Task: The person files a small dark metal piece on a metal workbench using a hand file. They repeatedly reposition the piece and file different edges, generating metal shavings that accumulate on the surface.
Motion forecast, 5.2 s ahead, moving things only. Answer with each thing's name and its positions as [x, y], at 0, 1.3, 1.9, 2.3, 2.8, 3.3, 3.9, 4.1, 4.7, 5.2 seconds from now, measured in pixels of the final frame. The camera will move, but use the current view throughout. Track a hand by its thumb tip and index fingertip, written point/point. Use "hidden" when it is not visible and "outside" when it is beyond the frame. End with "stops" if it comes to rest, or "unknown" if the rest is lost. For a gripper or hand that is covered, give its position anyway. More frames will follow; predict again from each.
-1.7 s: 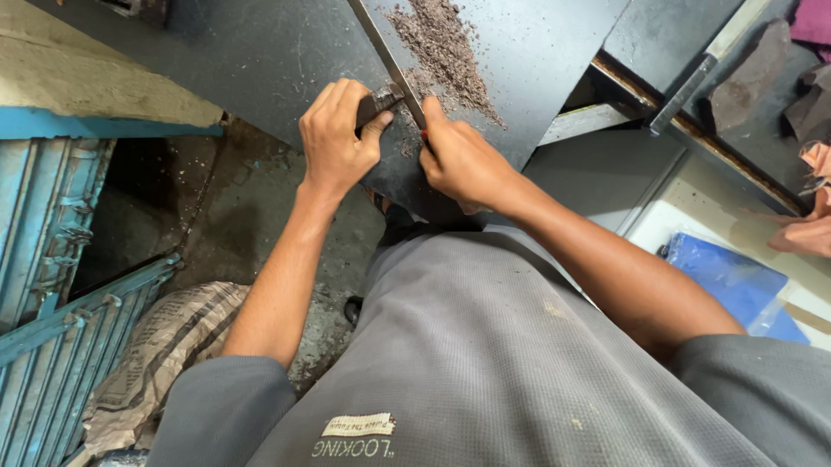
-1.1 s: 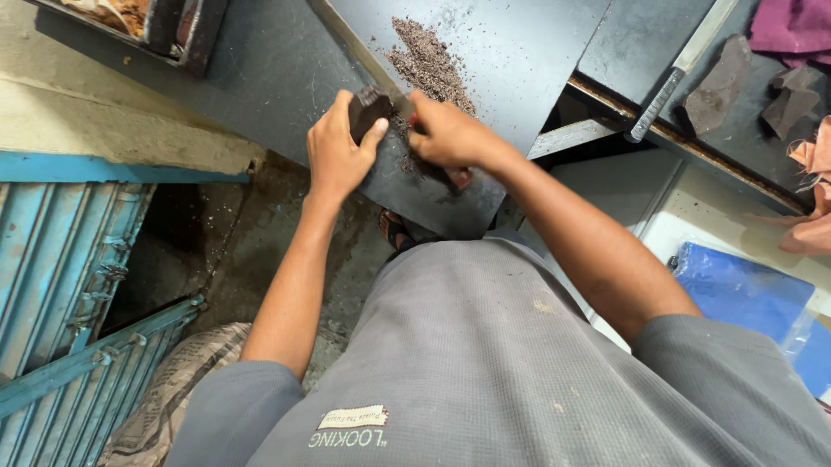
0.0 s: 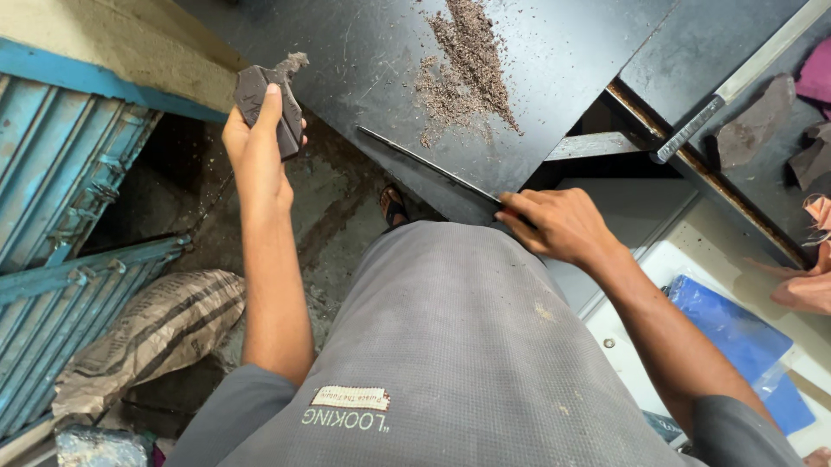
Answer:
dark brown block: [267, 106] [433, 133] [444, 132] [443, 130] [432, 135] stops
long blade with red and black handle: [435, 170] [449, 86] [445, 80] [446, 83] [446, 85] [443, 80] [448, 77] [438, 76] [436, 80] [429, 79]
left hand: [272, 86]/[278, 91] [412, 149]/[429, 115] [421, 141]/[434, 125] [422, 142]/[420, 130] [439, 140]/[429, 119] stops
right hand: [503, 219]/[505, 203] [491, 169]/[494, 143] [484, 159]/[486, 132] [487, 156]/[489, 126] [475, 159]/[481, 135] [474, 156]/[479, 121] [475, 154]/[480, 124] [470, 155]/[472, 128] stops

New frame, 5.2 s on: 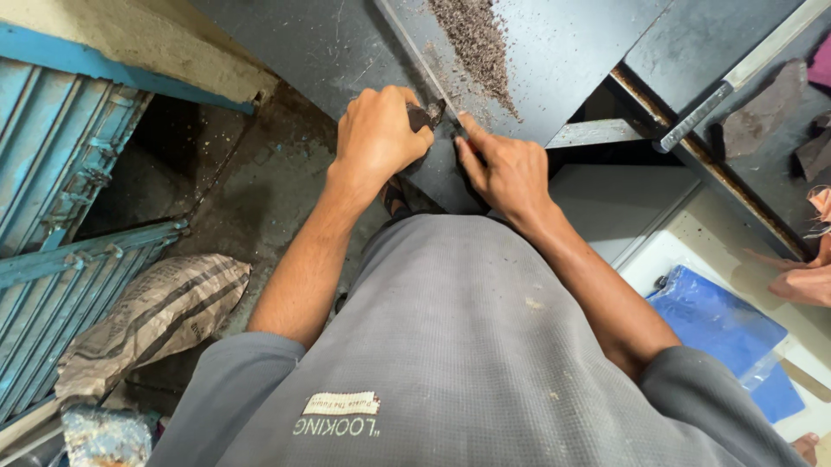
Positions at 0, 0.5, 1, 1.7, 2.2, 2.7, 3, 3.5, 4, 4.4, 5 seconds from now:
long blade with red and black handle: [418, 60] [417, 64] [422, 65] [421, 63] [434, 60] [429, 55] [425, 53] [424, 56] [432, 57] [436, 60] [448, 64]

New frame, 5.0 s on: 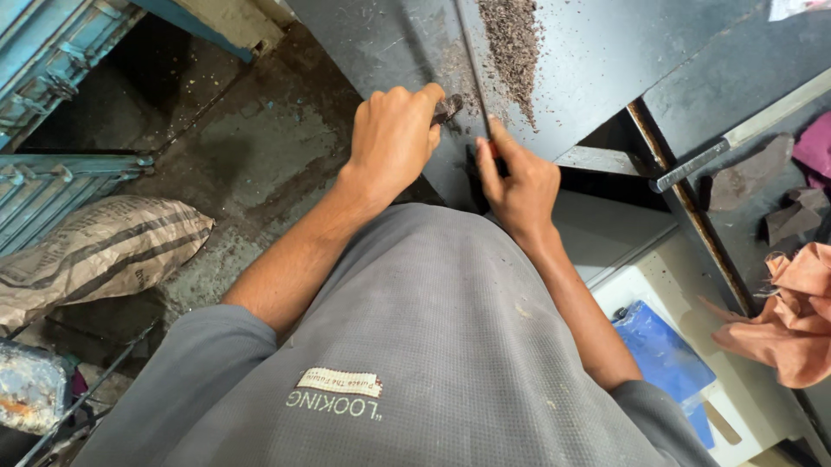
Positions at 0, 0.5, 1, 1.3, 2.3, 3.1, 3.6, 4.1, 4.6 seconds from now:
dark brown block: [439, 114] [444, 119] [364, 91] [322, 90] [413, 113] [422, 110] [424, 103] stops
long blade with red and black handle: [473, 62] [454, 65] [450, 110] [474, 125] [443, 50] stops
left hand: [438, 130]/[433, 99] [420, 127]/[424, 117] [371, 105]/[370, 71] [330, 102]/[325, 71] [428, 139]/[424, 102] [452, 90]/[436, 91] stops
right hand: [479, 142]/[490, 115] [476, 161]/[482, 122] [499, 209]/[502, 181] [521, 217]/[522, 191] [462, 157]/[475, 122] [458, 150]/[472, 107] [458, 141]/[469, 105] [461, 139]/[474, 117] [456, 138]/[468, 106]

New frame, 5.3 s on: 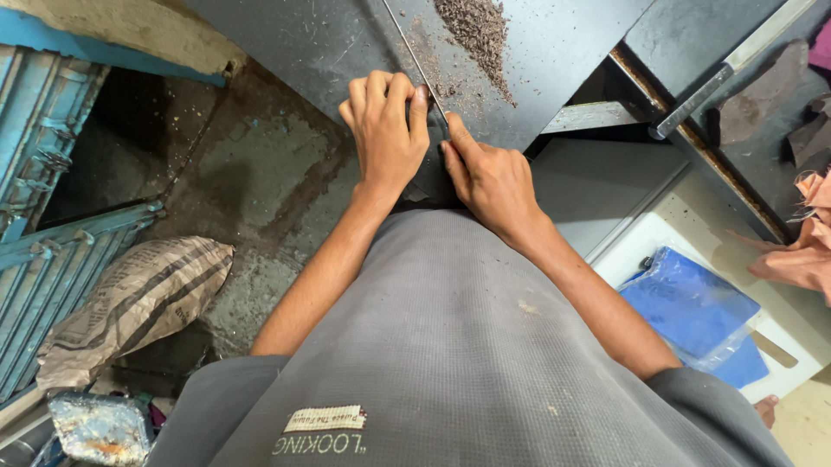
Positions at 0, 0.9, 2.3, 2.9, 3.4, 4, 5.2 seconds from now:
long blade with red and black handle: [415, 62] [416, 38] [418, 57] [420, 54] [416, 57] [390, 33] [414, 54]
right hand: [445, 150]/[449, 112] [448, 148]/[450, 97] [444, 140]/[441, 92] [461, 158]/[459, 114] [458, 160]/[453, 111] [444, 144]/[432, 95] [456, 155]/[452, 101]

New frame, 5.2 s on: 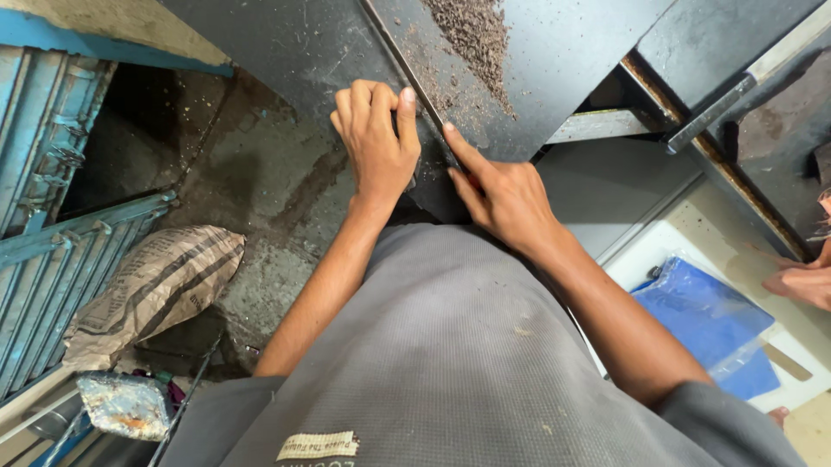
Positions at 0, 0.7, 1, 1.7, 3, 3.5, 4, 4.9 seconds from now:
dark brown block: [395, 125] [395, 126] [394, 126] [398, 150] [369, 119] [376, 86] [370, 87] [363, 85]
long blade with red and black handle: [406, 73] [404, 74] [408, 80] [434, 83] [414, 48] [395, 44] [399, 19] [411, 33]
left hand: [414, 95]/[401, 109] [411, 95]/[399, 109] [410, 95]/[398, 111] [406, 97]/[377, 87] [365, 108]/[358, 75] [398, 89]/[354, 53] [394, 88]/[349, 67] [395, 81]/[341, 55]
right hand: [453, 177]/[448, 123] [453, 179]/[447, 126] [444, 171]/[442, 115] [455, 160]/[463, 119] [457, 156]/[462, 118] [444, 146]/[445, 109] [447, 142]/[452, 105] [443, 135]/[448, 102]

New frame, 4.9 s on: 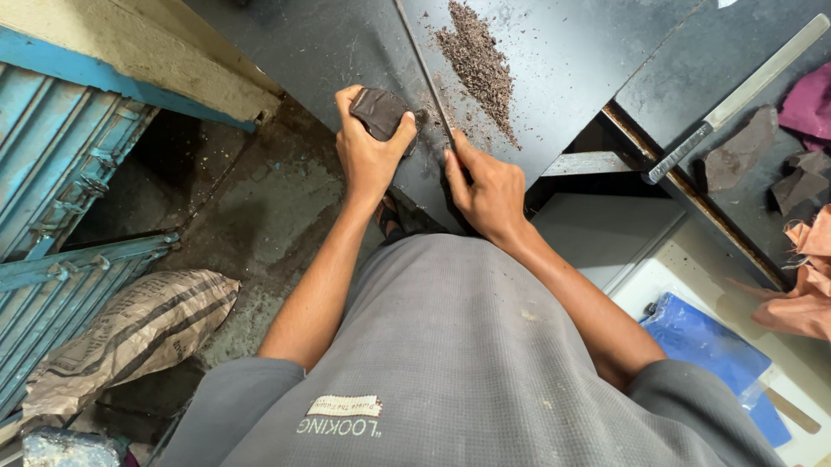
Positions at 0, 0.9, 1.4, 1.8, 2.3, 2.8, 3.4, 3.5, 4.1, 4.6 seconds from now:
dark brown block: [382, 114] [376, 113] [375, 112] [375, 111] [371, 113] [373, 116] [372, 116] [373, 117] [371, 116] [324, 129]
long blade with red and black handle: [426, 74] [418, 75] [410, 80] [402, 82] [476, 53] [511, 45] [637, 55] [634, 49] [525, 65] [479, 158]
left hand: [408, 113]/[366, 90] [406, 112]/[365, 93] [404, 112]/[362, 92] [402, 113]/[361, 91] [403, 113]/[362, 94] [402, 115]/[365, 97] [400, 116]/[361, 98] [400, 115]/[362, 98] [396, 116]/[361, 99] [337, 119]/[311, 102]
right hand: [448, 156]/[453, 129] [443, 158]/[446, 131] [438, 157]/[440, 131] [434, 156]/[436, 131] [497, 129]/[498, 113] [531, 130]/[548, 78] [603, 141]/[610, 125] [603, 136]/[610, 119] [542, 152]/[544, 133] [514, 200]/[508, 178]

